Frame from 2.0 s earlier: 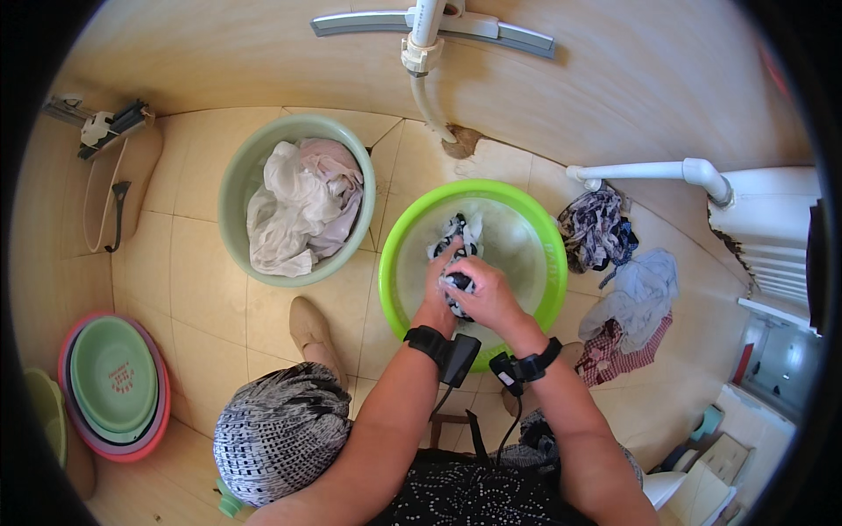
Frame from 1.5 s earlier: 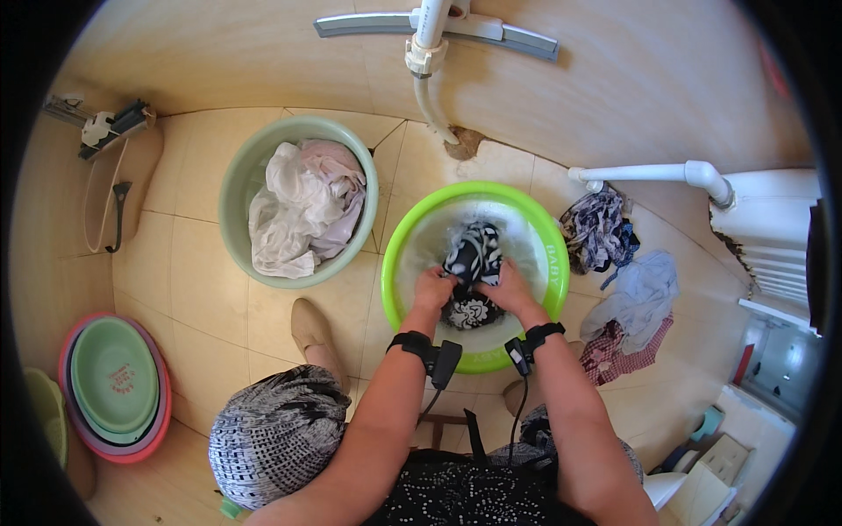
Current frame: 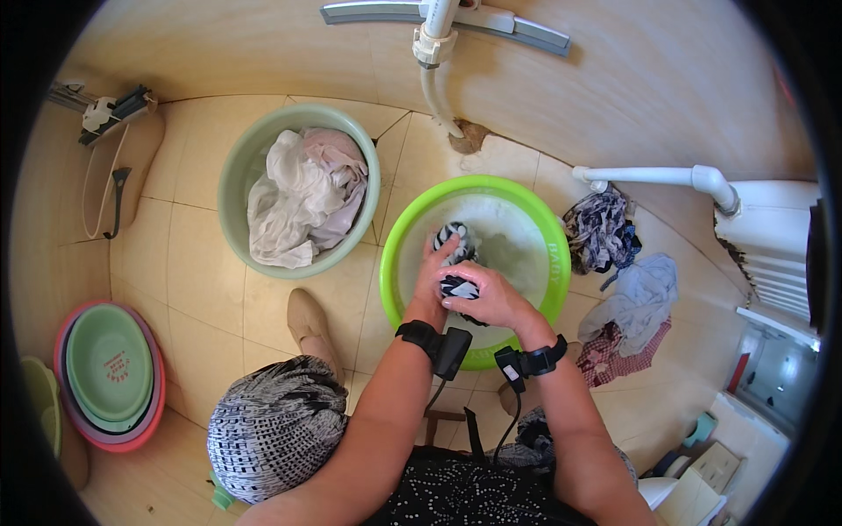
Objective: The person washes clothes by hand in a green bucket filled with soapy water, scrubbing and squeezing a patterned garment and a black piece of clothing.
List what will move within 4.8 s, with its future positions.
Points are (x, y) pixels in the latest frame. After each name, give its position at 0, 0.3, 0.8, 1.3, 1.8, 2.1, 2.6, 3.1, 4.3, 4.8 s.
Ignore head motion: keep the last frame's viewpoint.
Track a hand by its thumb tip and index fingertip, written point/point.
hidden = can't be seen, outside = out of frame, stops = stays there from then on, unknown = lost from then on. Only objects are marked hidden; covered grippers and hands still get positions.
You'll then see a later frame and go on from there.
black and white floral garment: (458, 266) (469, 278) (470, 279) (458, 265) (473, 279) (461, 283) (472, 272) (473, 255) (504, 282) (656, 283)
left hand: (447, 236)/(447, 234) (471, 245)/(477, 247) (454, 254)/(450, 254) (453, 241)/(466, 242) (450, 258)/(450, 252) (455, 239)/(469, 246) (455, 221)/(464, 226) (457, 300)/(445, 280) (504, 291)/(502, 255) (693, 354)/(699, 322)
right hand: (452, 295)/(444, 273) (474, 251)/(482, 245) (497, 267)/(509, 247) (453, 264)/(460, 253) (491, 273)/(499, 250) (451, 302)/(448, 277) (499, 243)/(504, 238) (494, 300)/(492, 288) (526, 270)/(524, 253) (500, 304)/(518, 254)

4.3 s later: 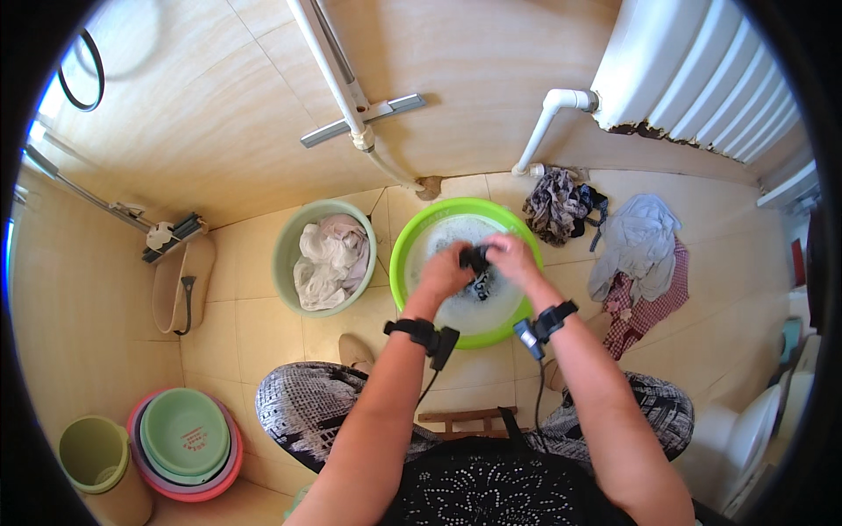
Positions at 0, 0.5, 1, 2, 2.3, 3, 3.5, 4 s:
black and white floral garment: (478, 267) (535, 186) (466, 255) (506, 272) (491, 275) (505, 275) (494, 284) (502, 277)
left hand: (476, 271)/(466, 248) (548, 189)/(546, 172) (440, 279)/(426, 269) (493, 256)/(508, 248) (470, 258)/(492, 252) (515, 297)/(490, 282) (489, 270)/(507, 276) (526, 280)/(525, 272)
right hand: (489, 251)/(484, 242) (465, 271)/(468, 237) (478, 250)/(480, 224) (529, 253)/(521, 240) (497, 239)/(491, 233) (497, 262)/(505, 247) (492, 249)/(485, 243) (478, 265)/(480, 259)

